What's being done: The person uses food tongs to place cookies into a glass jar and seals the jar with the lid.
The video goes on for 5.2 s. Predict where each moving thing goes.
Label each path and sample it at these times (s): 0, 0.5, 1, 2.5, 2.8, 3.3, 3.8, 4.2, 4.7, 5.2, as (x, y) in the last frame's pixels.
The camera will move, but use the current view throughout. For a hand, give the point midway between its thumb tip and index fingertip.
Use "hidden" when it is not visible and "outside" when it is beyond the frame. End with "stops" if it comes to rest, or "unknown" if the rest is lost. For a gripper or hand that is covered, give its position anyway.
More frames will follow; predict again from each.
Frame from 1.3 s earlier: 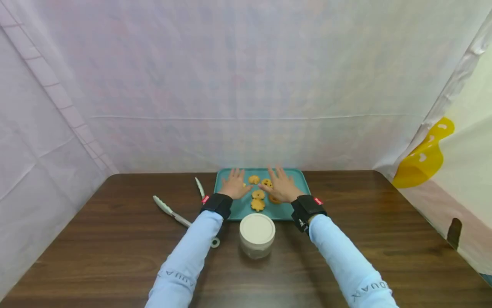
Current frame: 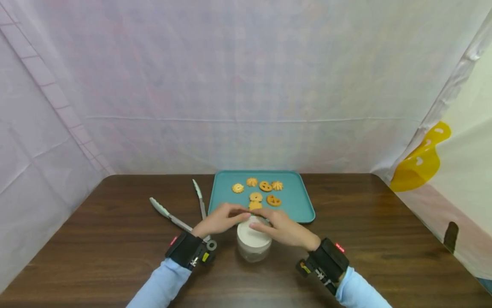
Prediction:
left hand: (249, 213) (250, 224) (250, 238) (257, 238) (258, 239) (258, 243) (258, 236) (257, 236) stops
right hand: (246, 217) (243, 231) (244, 231) (246, 230) (246, 234) (245, 241) (249, 227) (248, 229) stops

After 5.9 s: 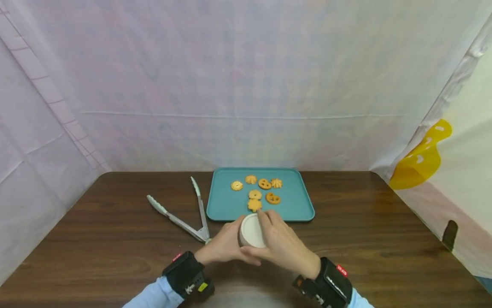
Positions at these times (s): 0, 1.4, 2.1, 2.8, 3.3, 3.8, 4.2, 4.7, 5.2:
right hand: (247, 228) (248, 225) (247, 230) (246, 226) (248, 230) (247, 231) (247, 232) (247, 235) (249, 238)

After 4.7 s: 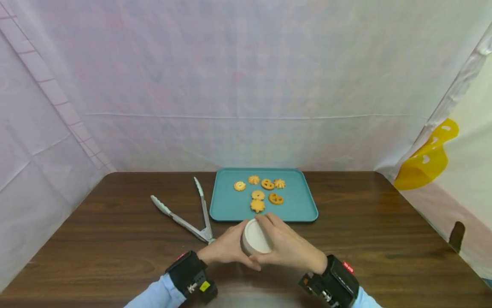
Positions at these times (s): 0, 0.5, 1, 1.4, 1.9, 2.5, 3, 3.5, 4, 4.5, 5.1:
clear glass jar: (254, 252) (253, 252) (254, 252) (258, 246) (258, 246) (258, 246) (259, 246) (261, 246) (265, 245) stops
white round jar lid: (259, 236) (261, 237) (265, 235) (286, 231) (308, 241) (313, 243) (319, 245) stops
left hand: (259, 241) (260, 240) (259, 242) (258, 247) (258, 248) (258, 248) (258, 247) (256, 245) (258, 246) (234, 225) (191, 207)
right hand: (249, 235) (252, 238) (255, 236) (276, 230) (301, 241) (305, 244) (297, 232) (267, 243) (262, 243) stops

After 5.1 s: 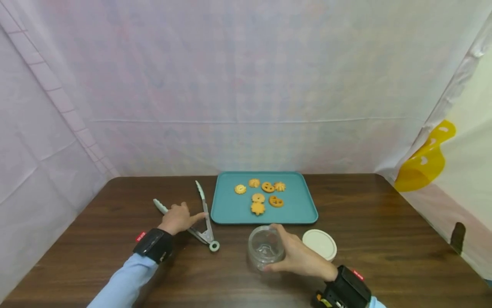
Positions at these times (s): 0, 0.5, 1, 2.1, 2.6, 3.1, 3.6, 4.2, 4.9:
metal food tongs with mint tips: (196, 221) (196, 221) (185, 223) (179, 217) (189, 193) (194, 197) (203, 201) (215, 213) (217, 211)
left hand: (192, 210) (200, 213) (191, 215) (180, 198) (191, 182) (203, 194) (206, 199) (220, 209) (223, 210)

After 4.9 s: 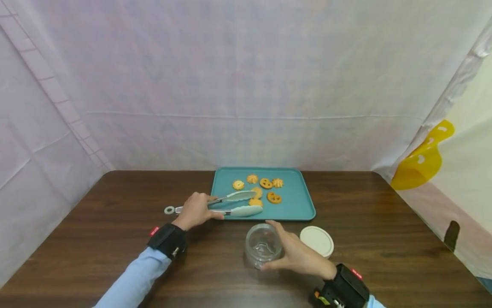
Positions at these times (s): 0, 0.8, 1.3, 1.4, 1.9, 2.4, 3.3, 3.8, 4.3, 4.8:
metal food tongs with mint tips: (214, 207) (214, 207) (208, 203) (207, 204) (208, 204) (213, 210) (216, 220) (216, 221) (215, 221) (209, 206)
golden flower-shaped cookie: (256, 203) (255, 203) (253, 196) (253, 196) (257, 199) (263, 208) (266, 225) (266, 226) (261, 240) (261, 240)
left hand: (221, 206) (218, 207) (212, 203) (211, 204) (212, 204) (214, 211) (217, 222) (217, 222) (216, 222) (213, 205)

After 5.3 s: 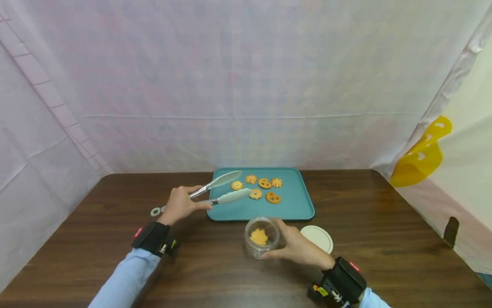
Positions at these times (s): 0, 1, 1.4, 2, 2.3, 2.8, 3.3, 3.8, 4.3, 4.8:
metal food tongs with mint tips: (203, 197) (205, 196) (202, 194) (203, 194) (203, 194) (201, 195) (197, 197) (197, 201) (203, 207) (207, 215)
pale yellow round cookie: (237, 185) (237, 185) (237, 185) (238, 183) (238, 183) (237, 183) (237, 185) (241, 191) (250, 204) (257, 217)
left hand: (206, 196) (208, 195) (207, 193) (207, 193) (206, 193) (205, 193) (200, 196) (200, 201) (204, 208) (208, 214)

